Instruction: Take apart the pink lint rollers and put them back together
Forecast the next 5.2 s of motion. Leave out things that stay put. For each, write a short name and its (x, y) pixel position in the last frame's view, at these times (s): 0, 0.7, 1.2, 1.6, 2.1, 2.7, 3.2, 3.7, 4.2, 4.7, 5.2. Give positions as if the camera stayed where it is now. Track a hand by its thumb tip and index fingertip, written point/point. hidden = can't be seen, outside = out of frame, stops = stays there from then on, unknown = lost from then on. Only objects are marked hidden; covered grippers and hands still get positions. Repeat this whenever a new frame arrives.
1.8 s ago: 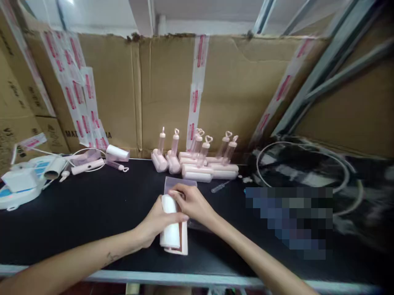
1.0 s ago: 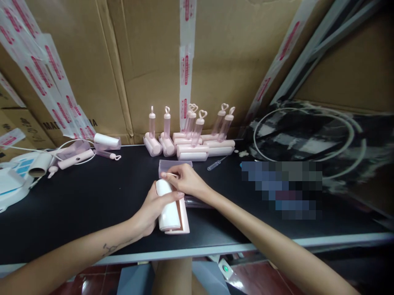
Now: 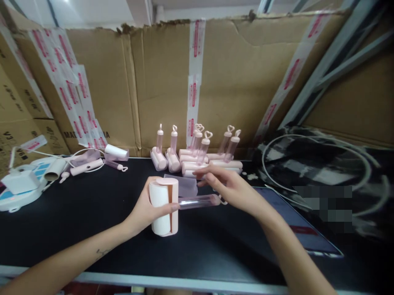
pink lint roller: (167, 206) (192, 184) (237, 207) (233, 215) (227, 229) (219, 217) (154, 196) (151, 153) (154, 152) stops
translucent pink roller cover: (185, 185) (185, 185) (179, 189) (195, 227) (203, 218) (203, 235) (151, 209) (150, 162) stops
translucent handle with heart loop: (114, 165) (114, 165) (114, 165) (114, 165) (114, 165) (114, 165) (114, 165) (114, 165) (124, 169) (140, 187) (139, 181)
white adhesive roll: (116, 152) (116, 152) (116, 152) (116, 152) (116, 152) (116, 152) (116, 152) (116, 152) (115, 152) (120, 164) (122, 162)
translucent pink roller cover: (117, 157) (117, 157) (117, 157) (117, 157) (117, 157) (117, 157) (117, 157) (117, 157) (117, 157) (117, 157) (128, 161)
left hand: (178, 203)/(165, 183) (162, 185)/(154, 169) (173, 205)/(172, 193) (174, 232)/(183, 205) (173, 235)/(184, 208) (177, 234)/(183, 208) (134, 209)/(140, 190) (151, 164)/(147, 159) (132, 166)/(126, 153) (149, 185)/(145, 171) (131, 167)/(128, 153)
right hand: (201, 176)/(193, 175) (212, 188)/(200, 176) (266, 154)/(242, 165) (273, 166)/(236, 173) (218, 176)/(204, 184) (217, 187)/(205, 189) (212, 181)/(203, 172) (163, 256)/(154, 253) (165, 256)/(155, 256) (165, 253)/(155, 254) (165, 244)/(156, 246)

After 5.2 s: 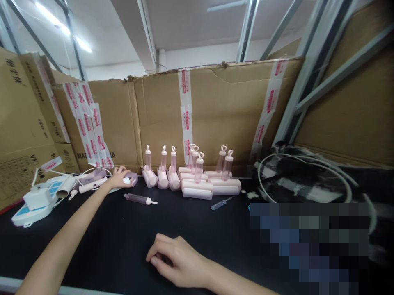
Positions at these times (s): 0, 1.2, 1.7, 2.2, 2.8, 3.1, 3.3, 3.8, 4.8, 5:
translucent handle with heart loop: (140, 199) (191, 217) (192, 222) (178, 229) (173, 222) (172, 224) (170, 228) (167, 235) (196, 233) (200, 233)
white adhesive roll: (125, 180) (162, 197) (171, 192) (171, 192) (171, 192) (171, 192) (171, 192) (171, 192) (159, 186) (140, 190)
pink roller frame: (92, 185) (92, 185) (92, 185) (89, 188) (149, 217) (147, 214) (144, 216) (147, 221) (176, 238) (176, 238)
translucent pink roller cover: (130, 179) (173, 204) (178, 201) stops
left hand: (133, 185)/(131, 171) (180, 193)/(174, 191) (161, 171)/(161, 164) (107, 185)/(107, 181) (152, 198)/(155, 203) (150, 201)/(149, 198) (147, 205)/(147, 204) (149, 220)/(149, 219) (159, 189)/(154, 175) (145, 192)/(141, 178)
right hand: (157, 260)/(150, 262) (208, 223)/(201, 216) (212, 229)/(201, 222) (188, 241)/(185, 227) (176, 225)/(169, 211) (177, 227)/(168, 212) (175, 231)/(166, 215) (172, 226)/(167, 239) (196, 227)/(189, 221) (184, 198)/(179, 199)

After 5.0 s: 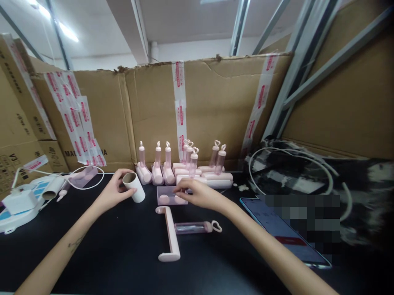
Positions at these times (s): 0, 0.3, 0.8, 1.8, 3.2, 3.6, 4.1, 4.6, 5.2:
white adhesive roll: (134, 187) (148, 205) (151, 209) (152, 210) (139, 210) (150, 203) (146, 204) (146, 205) (141, 205)
round pink end cap: (164, 199) (163, 195) (163, 189) (152, 200) (152, 209) hidden hidden hidden (146, 221)
round pink end cap: (179, 198) (179, 198) hidden hidden (163, 184) (151, 187) (142, 193) (143, 194) (135, 187)
left hand: (138, 189)/(134, 175) (151, 210)/(150, 193) (154, 214)/(154, 199) (155, 216)/(155, 198) (134, 218)/(139, 204) (152, 212)/(151, 193) (151, 209)/(150, 195) (150, 210)/(150, 198) (143, 193)/(138, 184)
right hand: (178, 193)/(173, 195) (166, 196)/(162, 196) (163, 190)/(164, 194) (147, 188)/(150, 190) (167, 192)/(166, 190) (153, 188)/(146, 182) (148, 211)/(135, 193) (149, 206)/(136, 191) (183, 240)/(181, 221)

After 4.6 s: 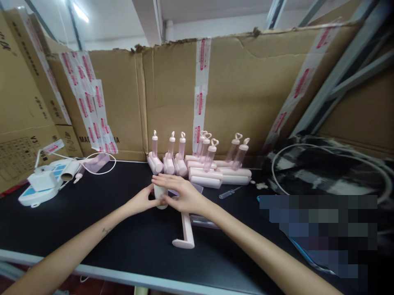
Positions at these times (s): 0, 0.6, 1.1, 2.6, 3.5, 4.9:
translucent handle with heart loop: (204, 222) (206, 221) (190, 208) (219, 236) (222, 230) (220, 180)
white adhesive roll: (161, 195) (155, 194) (155, 207) (178, 226) (182, 228) (185, 206)
pink roller frame: (187, 228) (187, 223) (171, 209) (197, 236) (198, 237) (196, 200)
round pink end cap: hidden (161, 211) (158, 227) hidden hidden hidden
round pink end cap: (160, 184) (151, 176) (157, 185) hidden hidden hidden
left hand: (165, 200)/(164, 188) (159, 183)/(153, 174) (157, 180)/(162, 191) (200, 217)/(185, 205) (196, 216)/(184, 209) (189, 217)/(182, 178)
right hand: (166, 196)/(152, 181) (200, 233)/(197, 214) (182, 212)/(178, 204) (185, 201)/(180, 200) (182, 195)/(181, 201) (212, 177)/(206, 183)

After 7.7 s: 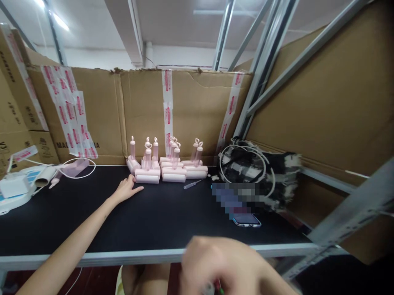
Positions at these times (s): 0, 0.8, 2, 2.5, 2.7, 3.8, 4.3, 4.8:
left hand: (143, 186)/(136, 182) (140, 193)/(139, 191) (139, 194)/(142, 193) (139, 194)/(142, 193) (139, 194)/(142, 193) (141, 193)/(142, 193) (141, 194)/(142, 193) (142, 186)/(138, 177)

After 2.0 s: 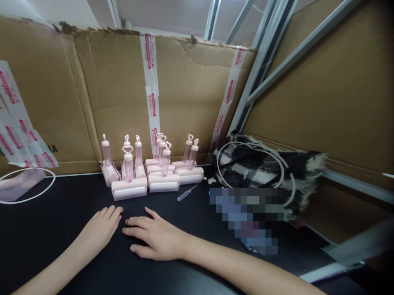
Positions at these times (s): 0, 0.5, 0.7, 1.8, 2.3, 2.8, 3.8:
translucent handle with heart loop: (129, 166) (129, 166) (129, 166) (129, 166) (129, 166) (129, 166) (139, 199)
white adhesive roll: (130, 192) (130, 192) (130, 192) (130, 192) (130, 192) (130, 192) (140, 229)
pink roller frame: (129, 184) (129, 184) (129, 184) (129, 184) (129, 184) (129, 184) (141, 218)
translucent pink roller cover: (130, 196) (130, 196) (130, 196) (130, 196) (130, 196) (130, 196) (140, 234)
small clear-handled screwdriver: (186, 193) (186, 193) (186, 193) (186, 193) (186, 193) (186, 193) (176, 187)
left hand: (115, 217)/(121, 212) (115, 217)/(120, 212) (114, 217)/(120, 212) (118, 216)/(120, 212) (117, 216)/(121, 212) (118, 206)/(111, 194) (119, 232)/(127, 209)
right hand: (134, 250)/(123, 233) (134, 250)/(123, 232) (133, 250)/(123, 233) (181, 194)/(190, 201) (171, 211)/(179, 213) (144, 238)/(152, 240) (176, 181)/(175, 179)

